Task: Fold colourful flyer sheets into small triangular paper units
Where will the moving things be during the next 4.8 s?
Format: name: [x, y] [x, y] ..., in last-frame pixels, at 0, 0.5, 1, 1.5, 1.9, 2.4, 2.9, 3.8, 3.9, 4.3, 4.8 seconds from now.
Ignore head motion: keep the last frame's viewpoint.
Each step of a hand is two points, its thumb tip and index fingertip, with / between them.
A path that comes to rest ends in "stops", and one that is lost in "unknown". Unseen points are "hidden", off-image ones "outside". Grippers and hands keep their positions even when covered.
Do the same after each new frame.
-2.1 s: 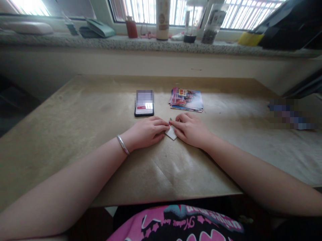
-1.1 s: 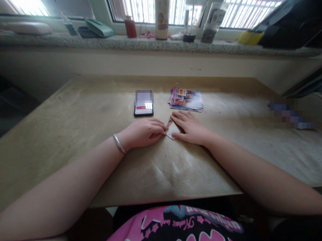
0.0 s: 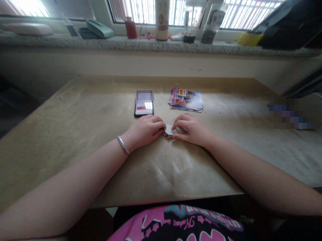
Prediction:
left hand: [163, 131]/[164, 130] [162, 128]/[163, 126] [164, 129]/[167, 127] [161, 129]/[159, 131] [158, 128]/[162, 130] [165, 128]/[165, 129] [162, 126]/[164, 126] [163, 130]/[163, 132] [161, 130]/[161, 132] [155, 131]/[150, 133] [159, 128]/[160, 127]
right hand: [172, 137]/[172, 131] [175, 131]/[174, 127] [175, 130]/[173, 127] [176, 131]/[175, 132] [179, 128]/[177, 131] [177, 124]/[173, 126] [175, 125]/[173, 124] [179, 130]/[175, 133] [180, 131]/[176, 134] [179, 131]/[176, 133] [173, 131]/[174, 124]

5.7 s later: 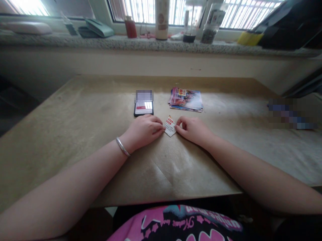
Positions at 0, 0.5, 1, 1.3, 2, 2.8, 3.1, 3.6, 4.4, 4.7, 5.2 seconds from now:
left hand: [164, 131]/[163, 131] [164, 129]/[161, 126] [163, 127]/[164, 126] [164, 125]/[166, 124] [164, 126]/[167, 128] [164, 127]/[165, 129] [162, 127]/[165, 129] [160, 128]/[161, 130] [164, 130]/[169, 128] [165, 130]/[167, 127] [164, 129]/[166, 124]
right hand: [176, 127]/[177, 128] [173, 128]/[173, 124] [174, 127]/[174, 127] [173, 124]/[173, 126] [174, 127]/[169, 127] [176, 128]/[170, 129] [178, 127]/[172, 129] [184, 126]/[179, 130] [176, 124]/[173, 123] [173, 130]/[170, 125] [171, 132]/[171, 130]

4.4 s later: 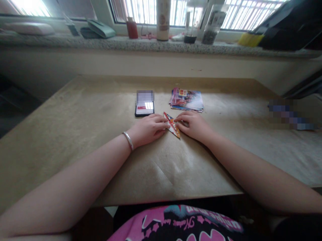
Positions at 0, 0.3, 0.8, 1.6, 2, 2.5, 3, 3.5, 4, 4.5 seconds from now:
left hand: [165, 130]/[170, 128] [166, 130]/[168, 127] [165, 129]/[167, 124] [168, 133]/[168, 126] [166, 131]/[167, 126] [165, 128]/[167, 129] [166, 133]/[171, 134] [166, 131]/[169, 133] [163, 128]/[166, 128] [165, 130]/[168, 128]
right hand: [177, 124]/[174, 123] [173, 130]/[171, 125] [171, 132]/[172, 130] [173, 133]/[170, 128] [175, 130]/[176, 131] [178, 127]/[176, 128] [177, 128]/[173, 131] [177, 126]/[172, 125] [175, 127]/[176, 117] [176, 126]/[179, 125]

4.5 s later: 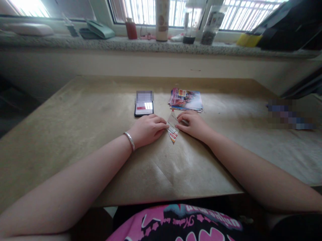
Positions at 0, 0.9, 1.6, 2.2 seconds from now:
left hand: [165, 130]/[168, 128] [163, 123]/[163, 122] [165, 125]/[166, 127] [164, 126]/[165, 129]
right hand: [176, 125]/[178, 125] [174, 124]/[176, 126] [175, 125]/[172, 127] [177, 126]/[171, 129]

